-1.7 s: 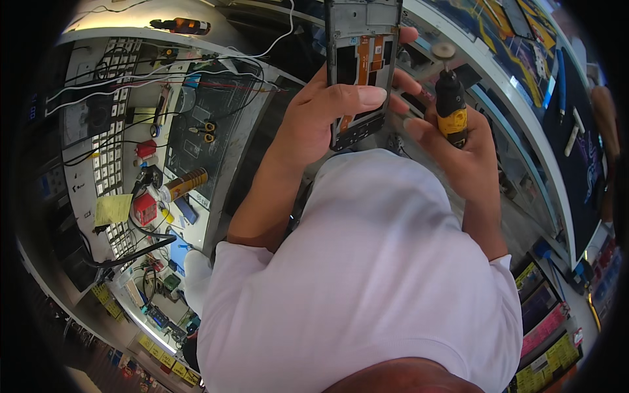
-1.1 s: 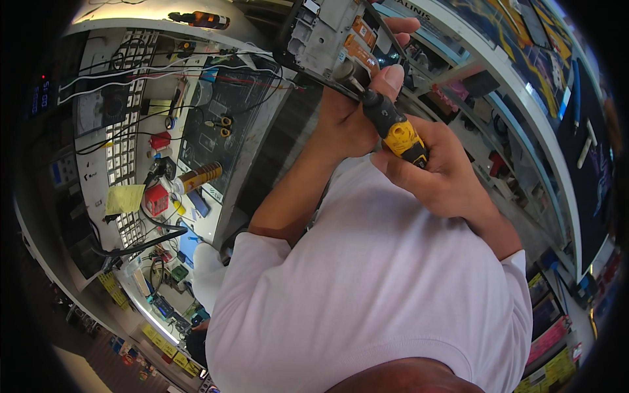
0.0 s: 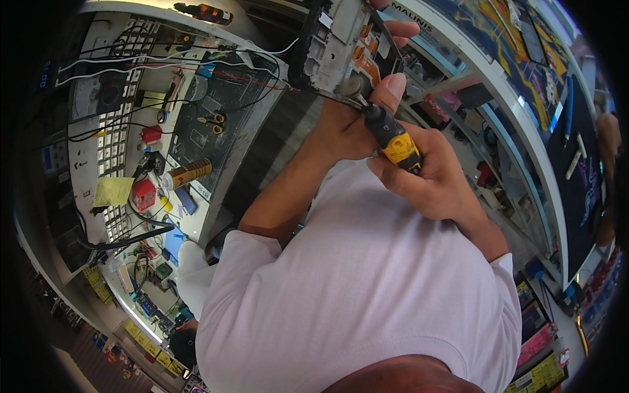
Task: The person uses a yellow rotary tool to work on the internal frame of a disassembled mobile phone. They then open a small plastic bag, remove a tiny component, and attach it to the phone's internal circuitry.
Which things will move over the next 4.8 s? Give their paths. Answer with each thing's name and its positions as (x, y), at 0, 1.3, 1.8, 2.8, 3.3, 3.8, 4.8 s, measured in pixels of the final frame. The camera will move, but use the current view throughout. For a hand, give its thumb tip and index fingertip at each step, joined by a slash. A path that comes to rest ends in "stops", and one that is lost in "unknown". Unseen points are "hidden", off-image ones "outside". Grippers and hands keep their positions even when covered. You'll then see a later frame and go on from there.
phone frame with orange flex cables: (349, 54) (364, 110) (376, 138) (388, 158) (385, 143) (389, 108) (403, 49)
yellow and black rotary tool: (393, 140) (466, 131) (486, 83) (501, 53) (491, 45) (512, 27) (462, 108)
left hand: (395, 78)/(388, 20) (285, 41)/(411, 53) (355, 2)/(445, 79) (432, 40)/(463, 142) (425, 28)/(465, 127) (396, 19)/(454, 88) (415, 110)/(396, 4)
right hand: (380, 172)/(378, 164) (456, 120)/(471, 118) (508, 81)/(509, 58) (597, 146)/(603, 131) (598, 153)/(604, 137) (560, 72)/(565, 52) (436, 114)/(449, 103)

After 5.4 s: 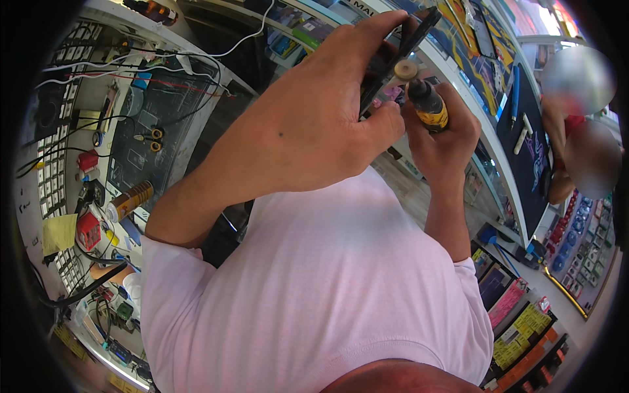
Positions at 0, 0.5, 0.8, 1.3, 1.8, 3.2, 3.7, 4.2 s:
phone frame with orange flex cables: (395, 57) (370, 61) (334, 62) (455, 41) (443, 14) outside outside outside
yellow and black rotary tool: (429, 105) (450, 107) (490, 121) (512, 118) (498, 76) (525, 166) (523, 177) (527, 163)
left hand: (405, 103)/(396, 10) (372, 113)/(386, 42) (348, 69)/(372, 29) (467, 48)/(472, 34) (457, 18)/(454, 5) outside outside outside
right hand: (400, 107)/(416, 98) (406, 100)/(421, 105) (470, 106)/(467, 111) (500, 138)/(509, 94) (490, 99)/(487, 56) (524, 156)/(529, 165) (520, 168)/(525, 178) (483, 46)/(484, 41)

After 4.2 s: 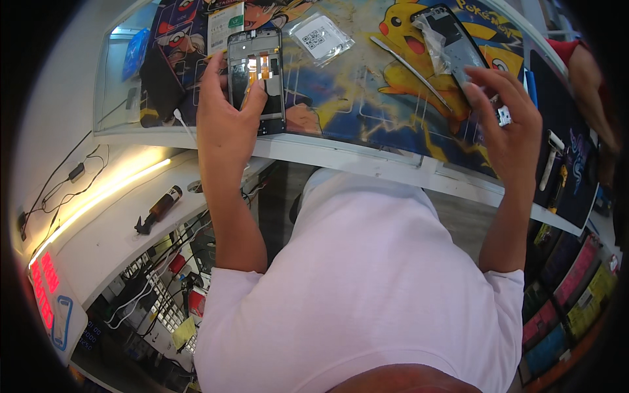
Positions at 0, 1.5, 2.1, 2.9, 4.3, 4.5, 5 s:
phone frame with orange flex cables: (257, 82) (273, 70) hidden hidden hidden hidden (250, 134)
small plastic bag with QR label: (320, 39) (321, 38) (339, 38) (405, 29) (396, 38) (412, 47) (410, 106)
left hand: (259, 85)/(226, 62) (257, 71)/(240, 48) (334, 52)/(336, 29) outside outside outside (422, 73)/(405, 61)
right hand: (472, 98)/(473, 80) (329, 51)/(358, 31) (348, 40)/(364, 30) (429, 62)/(427, 8) (387, 60)/(392, 37) (406, 74)/(413, 47) (433, 106)/(429, 81)

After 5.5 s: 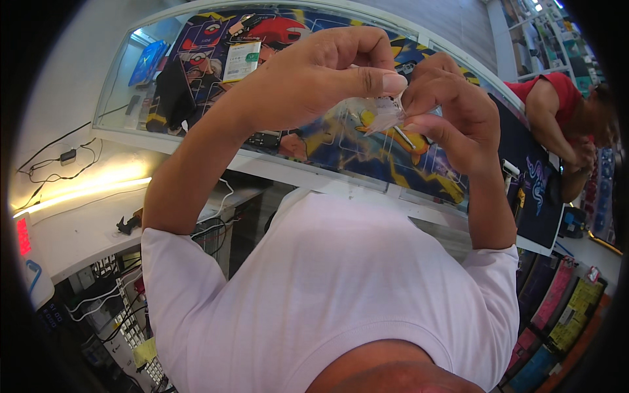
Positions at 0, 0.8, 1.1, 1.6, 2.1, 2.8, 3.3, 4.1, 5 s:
small plastic bag with QR label: (383, 110) (378, 104) (369, 101) (390, 109) (376, 104) (338, 110) (365, 117) (419, 105) (407, 132)
small plastic bag with QR label: hidden hidden hidden hidden hidden (361, 136) (342, 175) stops
tiny flex cable component: hidden (378, 114) (381, 116) (378, 90) hidden hidden hidden (343, 88) (354, 114)
left hand: (410, 88)/(390, 89) (383, 79)/(369, 70) (356, 85)/(342, 62) (334, 70)/(325, 57) (362, 111)/(370, 104) (323, 81)/(334, 84) (357, 101)/(357, 100) (312, 92)/(319, 84) (345, 140)/(337, 117)
right hand: (402, 135)/(407, 114) (408, 154)/(420, 138) (417, 138)/(416, 137) (413, 127)/(415, 130) (384, 130)/(385, 119) (375, 147)/(374, 135) (365, 137)/(382, 112) (444, 104)/(427, 111) (425, 122)/(409, 130)

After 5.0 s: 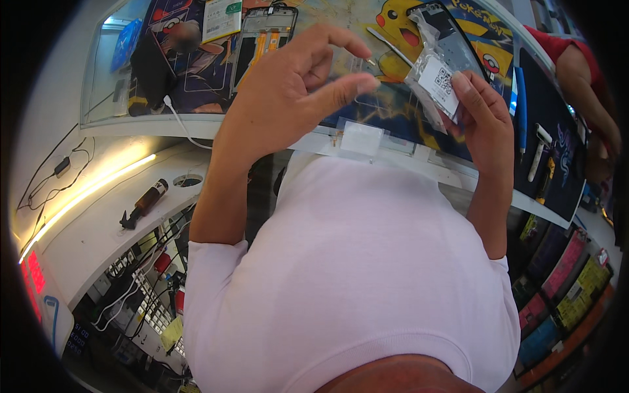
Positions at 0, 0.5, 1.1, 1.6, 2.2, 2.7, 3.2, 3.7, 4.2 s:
small plastic bag with QR label: (437, 84) (410, 139) stops
small plastic bag with QR label: (361, 139) (361, 139) (361, 139) (348, 123) (346, 134) (381, 72) (414, 60) (435, 39) (398, 31)
left hand: (362, 94)/(349, 65) (348, 131)/(344, 110) (313, 33)/(321, 28) outside outside outside/(367, 1) (395, 48)/(384, 49) (402, 56)/(399, 46) (384, 29)/(372, 41)
right hand: (461, 75)/(440, 82) (419, 101)/(423, 74) (367, 138)/(369, 108) (351, 137)/(336, 111) (344, 116)/(343, 107) (387, 49)/(388, 45) (414, 62)/(409, 43) (437, 38)/(428, 44) (402, 70)/(426, 41)

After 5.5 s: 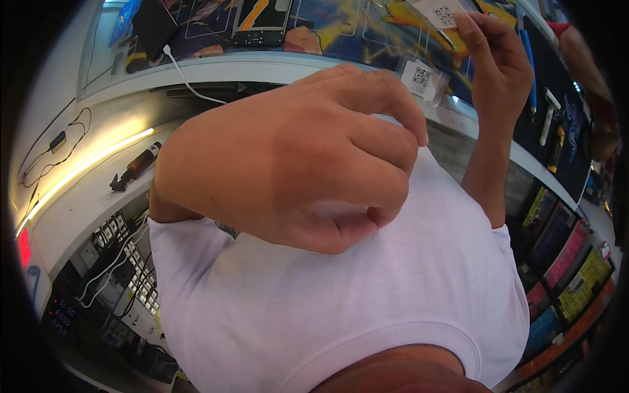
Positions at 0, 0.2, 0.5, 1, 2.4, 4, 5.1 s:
small plastic bag with QR label: (439, 13) (447, 15) (421, 9) (393, 15) outside (407, 11) outside
left hand: (354, 208)/(371, 212) (246, 60)/(241, 46) (95, 105)/(100, 115) (376, 16)/(379, 4) (377, 20)/(372, 8) (377, 28)/(376, 16) outside
right hand: (467, 27)/(470, 16) (474, 30)/(476, 19) (441, 18)/(441, 12) (405, 27)/(408, 14) (407, 8)/(394, 9) (399, 23)/(406, 30) outside

